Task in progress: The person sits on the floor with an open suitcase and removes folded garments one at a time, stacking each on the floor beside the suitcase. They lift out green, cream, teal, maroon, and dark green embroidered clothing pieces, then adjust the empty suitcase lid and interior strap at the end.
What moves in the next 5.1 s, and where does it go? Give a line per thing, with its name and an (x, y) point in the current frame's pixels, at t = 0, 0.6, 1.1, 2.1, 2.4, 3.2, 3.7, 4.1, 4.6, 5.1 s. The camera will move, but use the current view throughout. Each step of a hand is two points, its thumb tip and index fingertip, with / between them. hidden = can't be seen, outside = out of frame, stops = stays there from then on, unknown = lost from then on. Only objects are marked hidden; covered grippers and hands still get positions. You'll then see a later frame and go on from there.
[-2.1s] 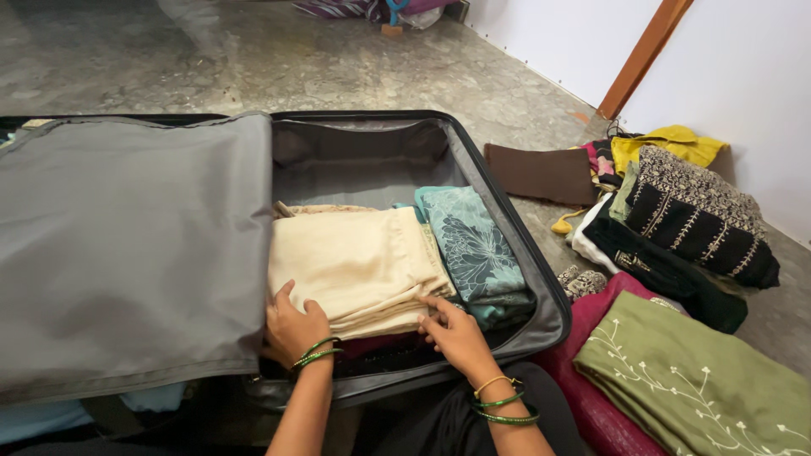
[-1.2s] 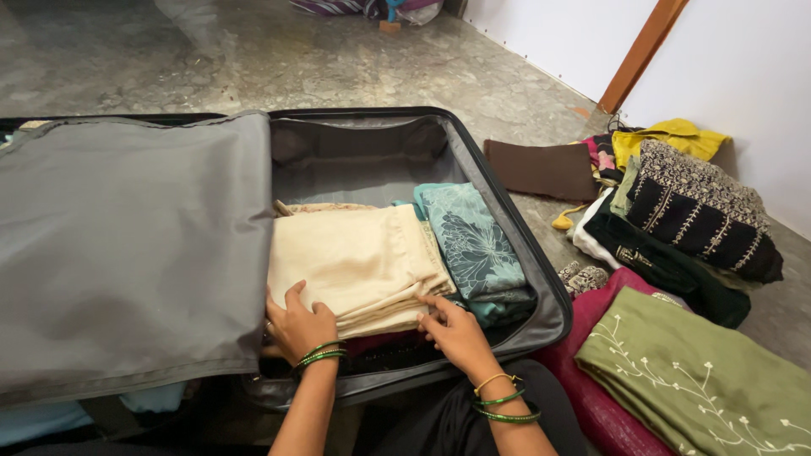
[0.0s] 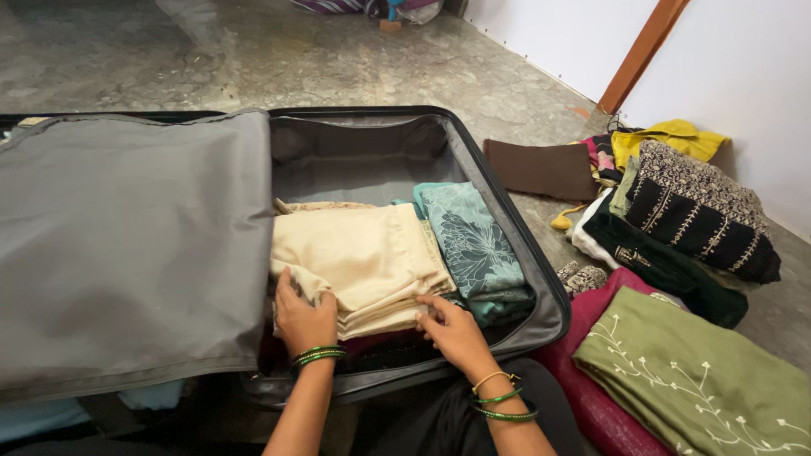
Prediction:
cream folded garment: (360, 266) (359, 266) (360, 267) (400, 264) (403, 272) (556, 241) outside outside (729, 407) (731, 388)
left hand: (326, 290)/(286, 268) (314, 274)/(273, 275) (326, 283)/(314, 292) (388, 338)/(420, 302) (387, 335)/(402, 286) (376, 341)/(359, 279) (364, 335)/(356, 278) (358, 336)/(355, 281) (360, 337)/(355, 284) (368, 347)/(375, 302)
right hand: (418, 316)/(416, 302) (418, 316)/(416, 302) (418, 316)/(417, 302) (443, 293)/(442, 271) (430, 324)/(424, 261) (578, 241)/(594, 193) outside outside (620, 346)/(654, 324) (613, 307)/(607, 302)

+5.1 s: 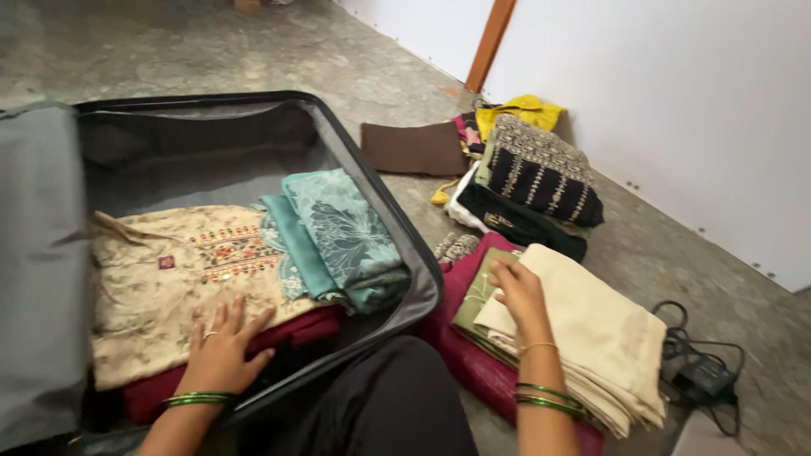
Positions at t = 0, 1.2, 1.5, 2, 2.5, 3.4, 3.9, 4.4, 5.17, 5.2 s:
teal floral-print cloth: (342, 231) (349, 222) (349, 222) (263, 284) (264, 271) (236, 276) (237, 283) (237, 282) (322, 254) (333, 249)
left hand: (272, 355)/(272, 306) (272, 357)/(269, 302) (273, 356)/(270, 301) (273, 351)/(261, 310) (224, 311)/(192, 275) (178, 296)/(187, 308) (212, 295)/(192, 319) (223, 303)/(216, 303) (290, 342)/(267, 303) (298, 350)/(272, 295)
right hand: (496, 266)/(493, 263) (357, 277)/(371, 245) (354, 260)/(367, 244) (300, 296)/(306, 271) (339, 277)/(329, 274) (315, 284)/(296, 288) (331, 292)/(330, 288) (314, 302)/(311, 310) (410, 256)/(397, 245) (422, 253)/(408, 242)

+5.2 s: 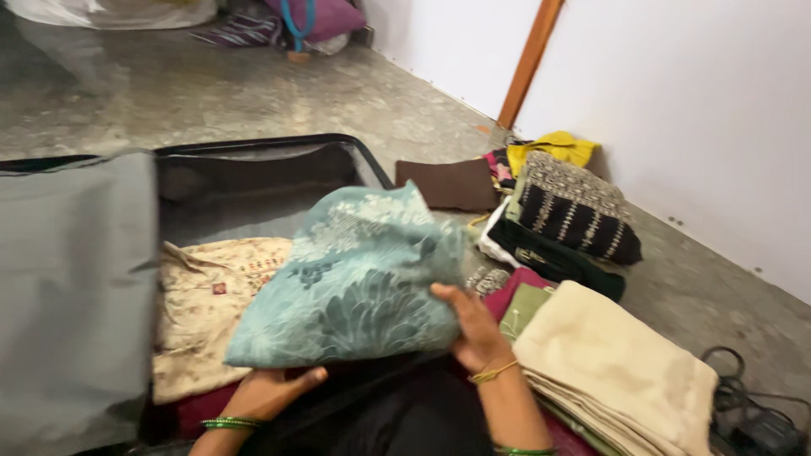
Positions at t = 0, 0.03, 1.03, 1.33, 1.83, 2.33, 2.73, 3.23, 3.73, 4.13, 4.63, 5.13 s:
teal floral-print cloth: (355, 285) (365, 280) (593, 330) (586, 345) (609, 351) (615, 364) stops
plain turquoise folded garment: (380, 265) (380, 265) (380, 265) (380, 265) (380, 265) (380, 265) (378, 257) (379, 259) (377, 254) (360, 275) (314, 291) (313, 284)
left hand: (321, 370)/(301, 331) (328, 378)/(306, 323) (291, 357)/(291, 329) (287, 360)/(287, 331) (293, 359)/(293, 334) (285, 358)/(286, 335) (278, 362)/(279, 342) (352, 286)/(355, 276) (351, 260)/(354, 286) (332, 284)/(330, 289) (258, 294)/(246, 274) (315, 315)/(328, 279)
right hand: (440, 289)/(427, 278) (452, 287)/(438, 275) (674, 377)/(675, 378) (687, 375)/(738, 369) (550, 349)/(582, 327) (474, 283)/(486, 272) (358, 300)/(372, 282) (377, 334)/(388, 302) (369, 293)/(376, 281) (366, 289)/(357, 289) (362, 302)/(354, 307) (366, 303)/(359, 308)

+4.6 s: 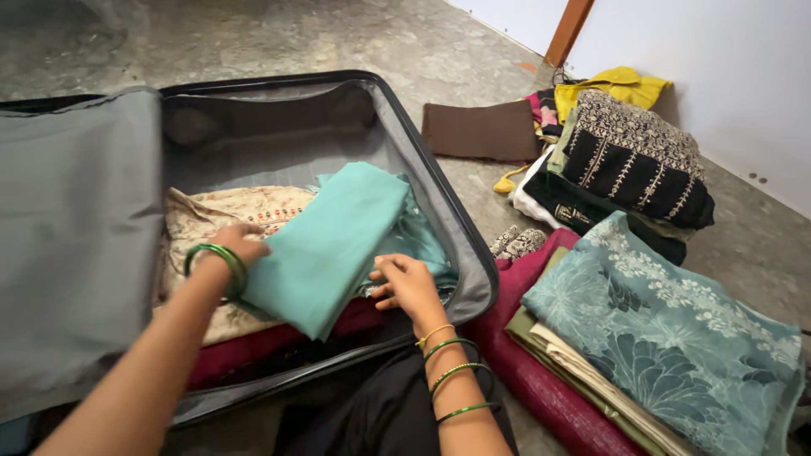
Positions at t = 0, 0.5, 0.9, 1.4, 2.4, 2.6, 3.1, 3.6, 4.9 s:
plain turquoise folded garment: (327, 247) (323, 239) (333, 241) (334, 242) (518, 267) (637, 322) (753, 324) (653, 338) (687, 352)
teal satin garment with lace edge: (416, 241) (416, 241) (416, 241) (416, 241) (416, 241) (416, 241) (416, 241) (416, 241) (383, 228)
left hand: (275, 246)/(264, 225) (332, 270)/(346, 233) (286, 235)/(304, 217) (308, 240)/(321, 231) (443, 203)/(472, 186) (403, 183)/(425, 168) (358, 199)/(375, 188) (299, 230)/(313, 229) (304, 288)/(320, 271)
right hand: (380, 259)/(373, 263) (385, 260)/(378, 265) (388, 260)/(393, 248) (384, 254)/(375, 243) (544, 274)/(526, 246) (696, 333)/(672, 293) (683, 255)/(730, 262) (646, 302)/(715, 288) (355, 278)/(372, 244)

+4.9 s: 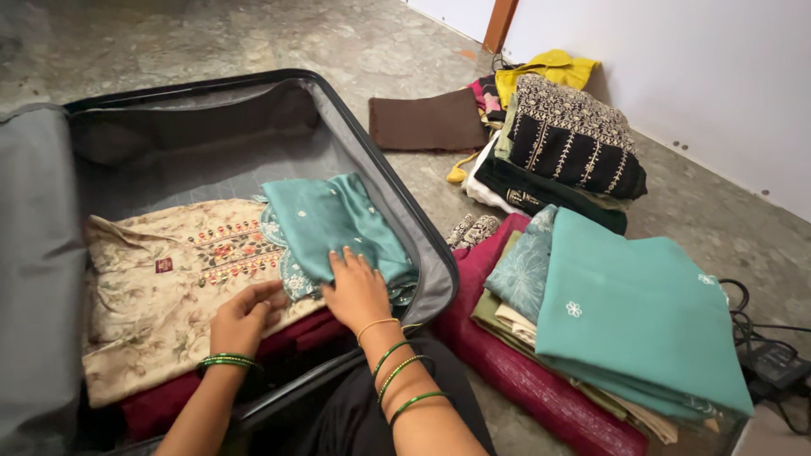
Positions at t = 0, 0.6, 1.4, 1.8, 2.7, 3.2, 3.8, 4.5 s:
left hand: (267, 302)/(281, 282) (266, 305)/(278, 288) (273, 302)/(280, 280) (277, 286)/(280, 276) (325, 326)/(328, 283) (322, 326)/(327, 282) (331, 330)/(327, 284) (288, 290)/(289, 269)
right hand: (319, 284)/(333, 247) (319, 277)/(337, 233) (362, 229)/(372, 224) (304, 291)/(313, 266) (387, 248)/(386, 254) (388, 247)/(388, 249) (373, 246)/(375, 245) (397, 237)/(382, 228)

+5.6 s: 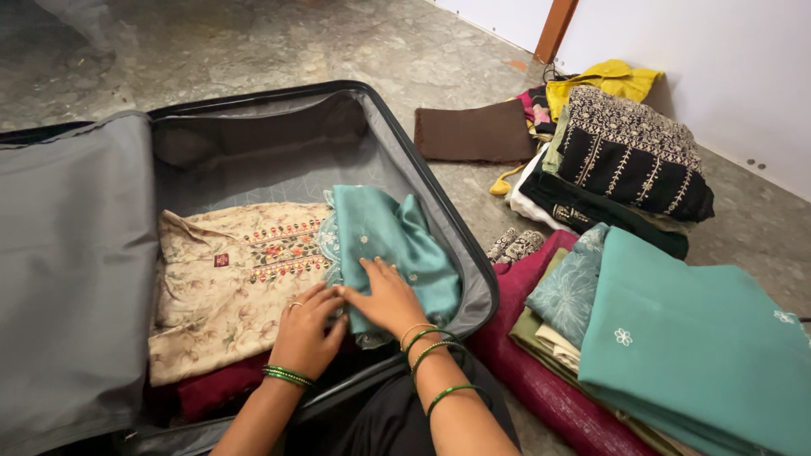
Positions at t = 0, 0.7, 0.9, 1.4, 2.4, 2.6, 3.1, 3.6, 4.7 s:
teal satin garment with lace edge: (390, 256) (382, 266) (378, 272) (383, 286) (381, 278) (387, 275) (377, 286) (342, 271) (321, 256)
left hand: (343, 319)/(342, 295) (356, 219)/(311, 180) (367, 215)/(316, 182) (392, 235)/(399, 217) (355, 292)/(370, 273) (399, 263)/(383, 252) (411, 235)/(380, 224) (326, 214)/(329, 217) (197, 207)/(219, 205)
right hand: (343, 292)/(366, 257) (360, 281)/(372, 276) (358, 281)/(369, 281) (364, 270)/(371, 266) (412, 252)/(401, 250) (438, 240)/(404, 237) (440, 238)/(385, 234) (400, 243)/(403, 235) (429, 202)/(408, 192)

